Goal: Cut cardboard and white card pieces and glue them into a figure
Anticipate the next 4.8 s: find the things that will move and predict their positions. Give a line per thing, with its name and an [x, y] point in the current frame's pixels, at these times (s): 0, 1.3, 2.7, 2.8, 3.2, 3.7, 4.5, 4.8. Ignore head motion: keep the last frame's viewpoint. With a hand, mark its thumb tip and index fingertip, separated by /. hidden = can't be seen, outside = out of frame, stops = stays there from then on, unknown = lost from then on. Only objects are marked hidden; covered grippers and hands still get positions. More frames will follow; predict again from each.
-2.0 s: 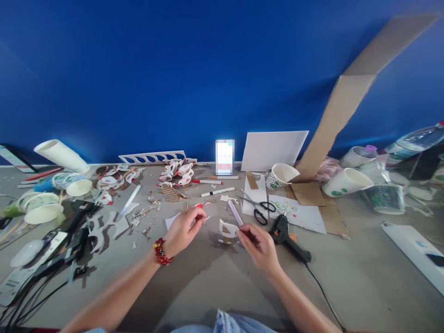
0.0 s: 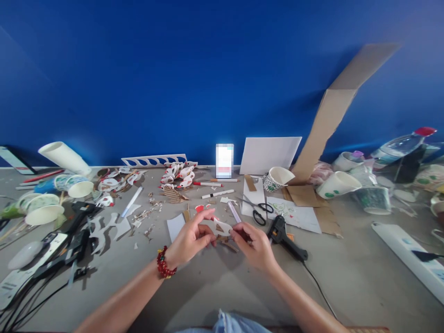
white card cut-out figure: [219, 227] [217, 226] [216, 223] [216, 223] [212, 220] [213, 219] [216, 222] [210, 214]
black hot glue gun: [282, 235] [282, 235] [282, 235] [282, 235] [282, 235] [284, 233] [274, 227] [248, 236]
left hand: [214, 236]/[215, 211] [215, 231]/[215, 216] [212, 226]/[212, 220] [212, 227]/[212, 219] [208, 224]/[207, 219] [205, 223]/[211, 218] [209, 225]/[213, 220] [206, 217]/[207, 213]
right hand: [232, 231]/[233, 238] [225, 232]/[229, 236] [226, 231]/[225, 234] [231, 229]/[229, 228] [287, 243]/[291, 229] [289, 243]/[289, 234] [280, 242]/[262, 236] [244, 246]/[239, 248]

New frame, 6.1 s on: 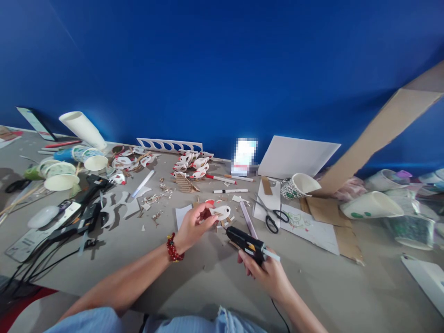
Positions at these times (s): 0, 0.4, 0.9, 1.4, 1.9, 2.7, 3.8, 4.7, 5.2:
white card cut-out figure: [221, 212] [215, 205] stops
black hot glue gun: [248, 245] [242, 229] [240, 229] [237, 229] [237, 229] [238, 228] stops
left hand: [216, 216]/[216, 209] [211, 208]/[210, 204] stops
right hand: [241, 250]/[242, 260] [237, 233]/[238, 244] [236, 236]/[238, 242] [234, 236]/[239, 244] [234, 236]/[241, 247] [235, 235]/[239, 244] [238, 232]/[245, 244] [239, 230]/[246, 243] [238, 234]/[244, 244]

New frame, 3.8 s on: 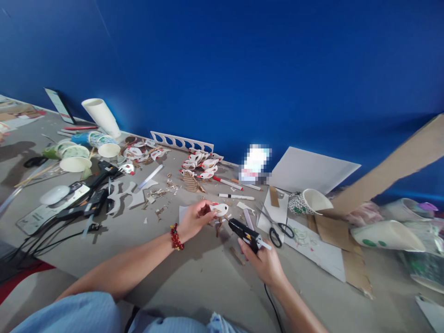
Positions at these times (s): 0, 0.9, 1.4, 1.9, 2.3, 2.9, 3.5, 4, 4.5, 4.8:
black hot glue gun: [246, 236] [248, 234] [245, 236] [280, 226] [298, 261] stops
curved brown cardboard strip: hidden hidden hidden [219, 228] [219, 228] [219, 228] [219, 228] [222, 230] [231, 245] [230, 244]
right hand: [241, 240]/[246, 254] [242, 238]/[247, 252] [240, 242]/[244, 254] [270, 231]/[269, 230] [301, 274]/[306, 263] [301, 270]/[306, 260] [240, 237]/[234, 236] [234, 233]/[227, 232] [233, 246]/[235, 235] [238, 238]/[237, 243]

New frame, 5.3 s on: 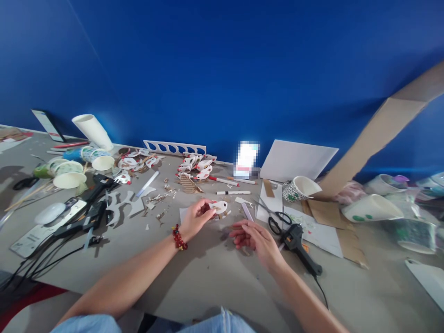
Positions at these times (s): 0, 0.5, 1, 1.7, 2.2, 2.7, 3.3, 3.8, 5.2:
white card cut-out figure: [219, 207] [222, 208] [226, 215] [227, 216] [227, 217] [228, 218] [228, 218] [228, 218] [243, 223]
left hand: [216, 209]/[215, 206] [217, 211]/[217, 206] [221, 217]/[221, 212] [222, 218]/[223, 213] [222, 218]/[222, 213] [222, 218]/[223, 213] [222, 219]/[223, 214] [223, 219]/[223, 214] [231, 230]/[231, 229]
right hand: [243, 224]/[234, 226] [239, 228]/[241, 226] [241, 229]/[241, 227] [238, 226]/[244, 229] [238, 227]/[244, 228] [238, 226]/[244, 227] [237, 227]/[242, 227] [245, 226]/[247, 223] [251, 230]/[249, 230]

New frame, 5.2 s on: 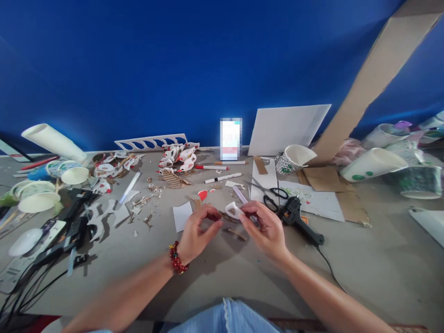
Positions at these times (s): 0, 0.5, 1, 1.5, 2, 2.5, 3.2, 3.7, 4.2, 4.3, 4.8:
curved brown cardboard strip: [228, 219] [228, 220] [227, 221] [225, 223] [224, 223] [223, 224] [219, 224] [224, 218] [226, 222] stops

